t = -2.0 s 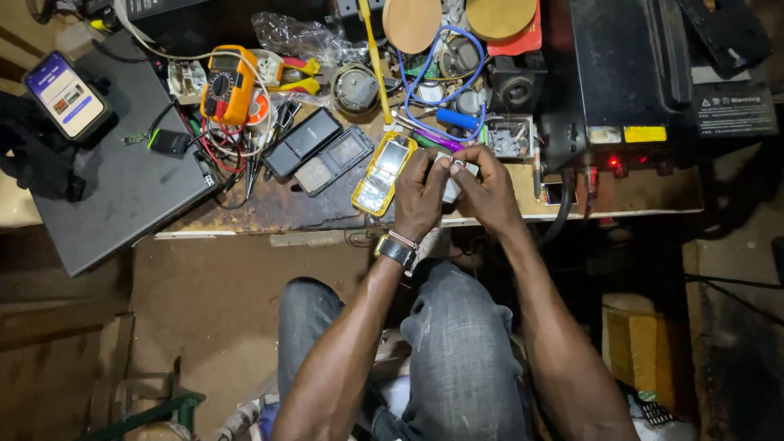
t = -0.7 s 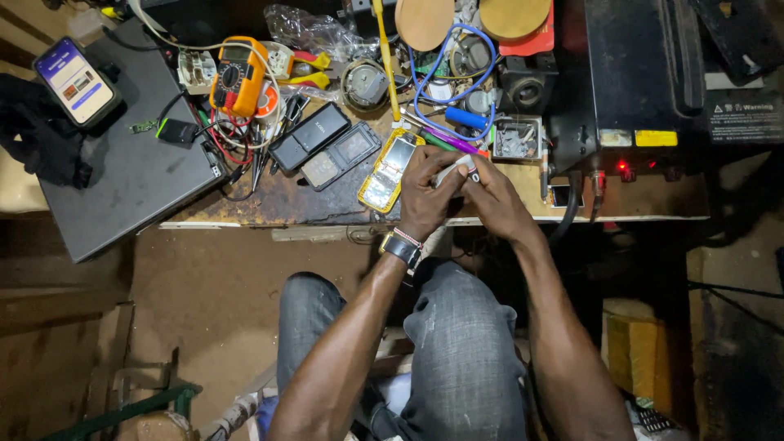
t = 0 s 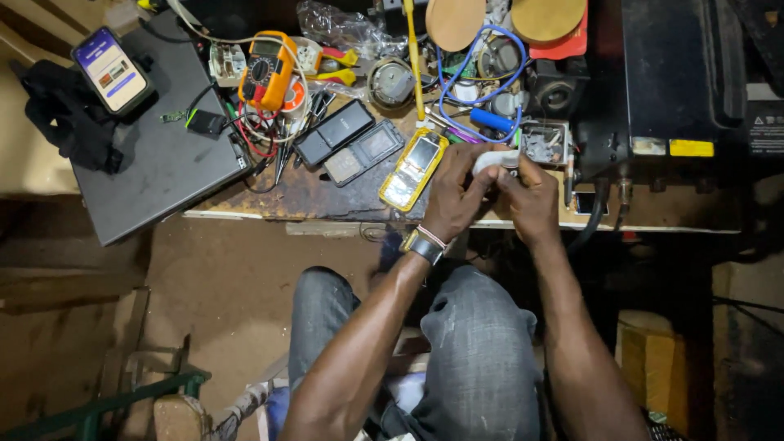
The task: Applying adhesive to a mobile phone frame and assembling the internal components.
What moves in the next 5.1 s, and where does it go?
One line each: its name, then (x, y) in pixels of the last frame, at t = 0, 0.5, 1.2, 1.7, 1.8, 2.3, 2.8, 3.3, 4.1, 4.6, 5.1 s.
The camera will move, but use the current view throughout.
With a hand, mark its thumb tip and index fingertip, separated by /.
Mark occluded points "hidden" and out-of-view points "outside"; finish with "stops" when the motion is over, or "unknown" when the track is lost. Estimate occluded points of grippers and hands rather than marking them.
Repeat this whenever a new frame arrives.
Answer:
white glue tube: (496, 162) (485, 175) (504, 162) (504, 170) (507, 168) (504, 172) (509, 171) (511, 170) (503, 171) (502, 170) (519, 163)
left hand: (497, 168)/(493, 143) (499, 179)/(479, 166) (466, 164)/(473, 152) (465, 166)/(467, 173) (478, 172)/(480, 167) (471, 167)/(468, 181) (484, 172)/(479, 167) (483, 172)/(477, 171) (476, 166)/(470, 179) (468, 161)/(467, 190) (445, 158)/(463, 182)
right hand: (497, 170)/(499, 150) (488, 180)/(491, 168) (508, 159)/(507, 147) (506, 165)/(500, 159) (514, 160)/(504, 156) (508, 165)/(496, 161) (517, 162)/(505, 162) (520, 159)/(507, 159) (508, 164)/(501, 163) (512, 163)/(501, 163) (527, 154)/(515, 152)

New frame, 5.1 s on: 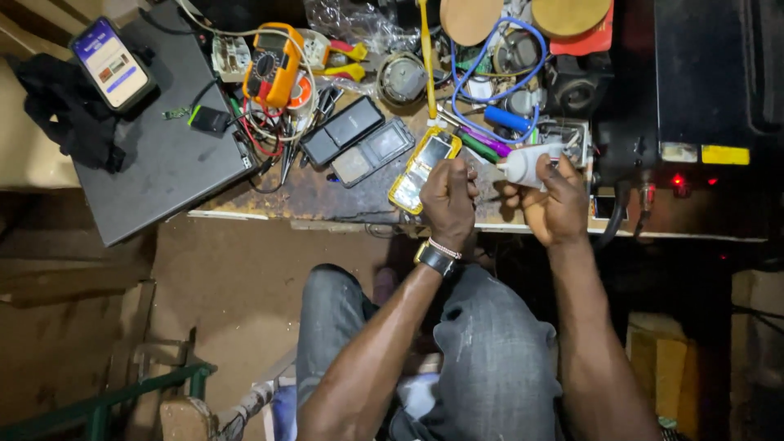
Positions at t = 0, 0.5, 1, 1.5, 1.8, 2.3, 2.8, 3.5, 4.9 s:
white glue tube: (533, 164) (540, 164) (520, 164) (516, 162) (516, 161) (514, 160) (512, 161) (513, 161) (457, 174)
left hand: (456, 159)/(474, 184) (450, 187)/(448, 190) (381, 148)/(364, 149) (390, 162)/(383, 160) (395, 172)/(394, 166) (398, 183)/(409, 169) (419, 187)/(422, 172) (418, 183)/(408, 191) (427, 206)/(413, 192)
right hand: (542, 156)/(529, 153) (547, 156)/(535, 151) (531, 155)/(519, 151) (526, 155)/(512, 154) (527, 154)/(513, 152) (524, 153)/(513, 154) (520, 154)/(509, 151) (520, 157)/(513, 153) (454, 176)/(456, 161)

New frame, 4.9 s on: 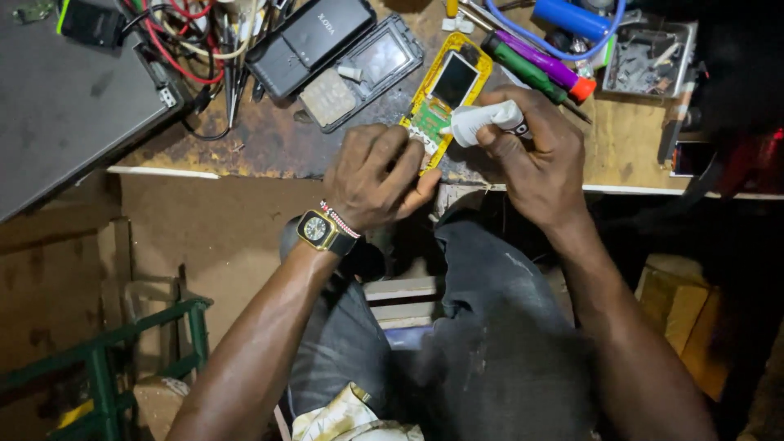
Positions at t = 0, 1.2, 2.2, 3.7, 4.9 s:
white glue tube: (486, 123) (485, 115) (471, 111) (505, 116) (567, 91)
left hand: (438, 167)/(417, 147) (434, 173)/(418, 148) (437, 168)/(417, 145) (429, 173)/(417, 143) (431, 169)/(443, 130)
right hand: (483, 126)/(485, 100) (482, 114)/(491, 90) (468, 120)/(474, 88) (499, 117)/(507, 96) (587, 89)/(568, 90)

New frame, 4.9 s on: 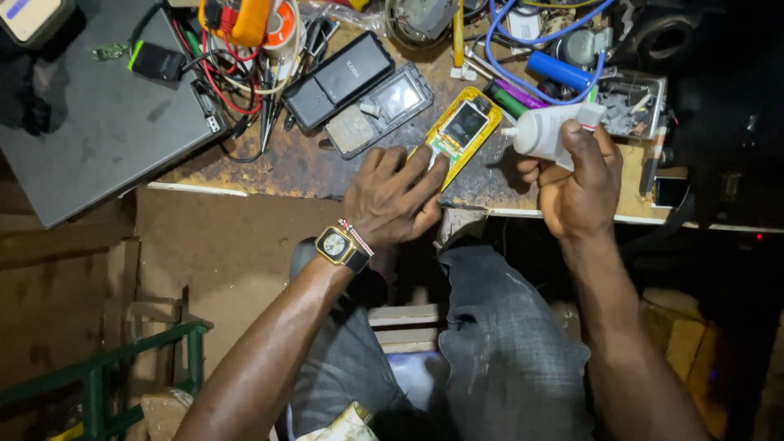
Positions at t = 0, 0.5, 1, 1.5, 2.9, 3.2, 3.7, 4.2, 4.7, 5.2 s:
white glue tube: (554, 131) (554, 126) (563, 127) (540, 144) (555, 144) (558, 141) (579, 132) (559, 138) stops
small white glue cap: (370, 109) (370, 109) (370, 109) hidden (488, 178) (481, 160) hidden hidden hidden hidden
opened yellow mobile phone: (456, 140) (456, 136) (459, 134) (433, 132) stops
left hand: (437, 193)/(448, 160) (435, 193)/(453, 159) (444, 196)/(456, 159) (361, 121)/(365, 105) (485, 185)/(498, 164) (480, 167)/(483, 147) (483, 158)/(490, 144) (477, 148)/(486, 136) (483, 154)/(486, 146) (480, 153)/(487, 143)
right hand: (570, 130)/(555, 130) (570, 124)/(554, 126) (579, 123)/(563, 113) (543, 155)/(523, 137) (535, 148)/(544, 130) (536, 147)/(556, 124) (556, 133)/(576, 122) (545, 135)/(558, 119) stops

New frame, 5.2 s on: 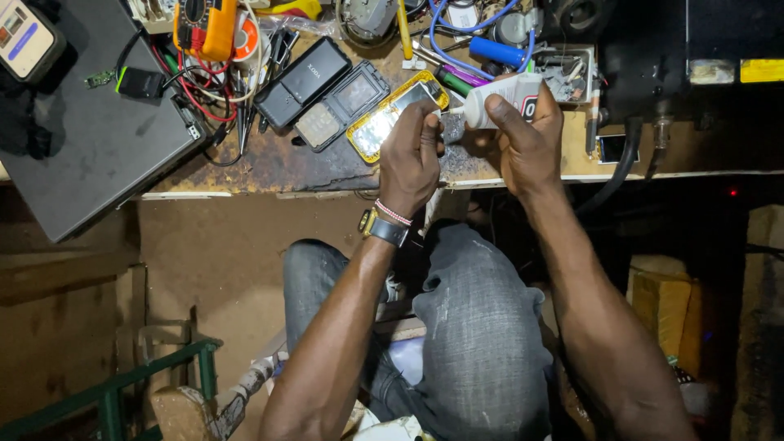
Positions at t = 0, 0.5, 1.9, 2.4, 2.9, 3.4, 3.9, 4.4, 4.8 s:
white glue tube: (502, 100) (489, 106) (487, 105) (491, 108) (479, 116) (480, 116) (469, 107) (476, 104) (478, 105)
right hand: (489, 100)/(499, 85) (472, 108)/(484, 92) (467, 106)/(485, 88) (481, 109)/(500, 88) (458, 124)/(472, 104) (465, 119)/(480, 104) (460, 126)/(474, 79) (478, 97)/(481, 123) (484, 105)/(490, 86)

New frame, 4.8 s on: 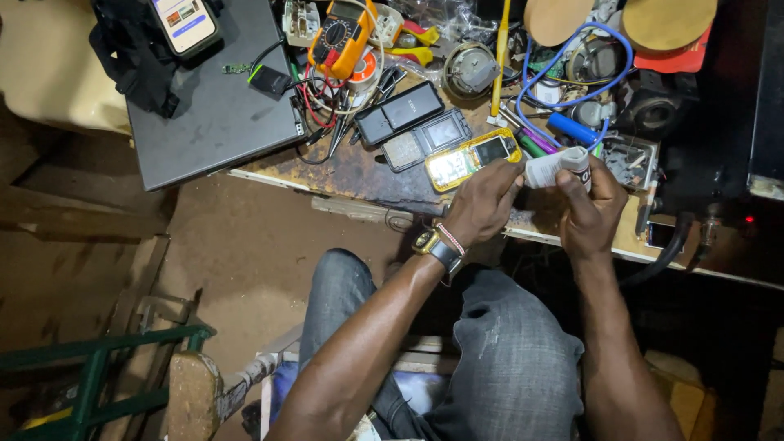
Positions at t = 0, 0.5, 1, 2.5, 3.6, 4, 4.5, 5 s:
white glue tube: (557, 168) (562, 170) (564, 170) (552, 170) (564, 148) (480, 17) (478, 25) (478, 25)
left hand: (519, 179)/(525, 171) (526, 183)/(526, 176) (528, 184)/(524, 174) (527, 190)/(527, 146) (519, 166)/(517, 166) (444, 67)/(423, 22) (422, 189)/(422, 170) (457, 202)/(448, 161)
right hand: (564, 169)/(571, 155) (561, 160)/(569, 169) (561, 161)/(568, 176) (572, 175)/(559, 152) (606, 173)/(593, 146) (571, 170)/(566, 153) (548, 177)/(542, 166) (540, 179)/(533, 170)

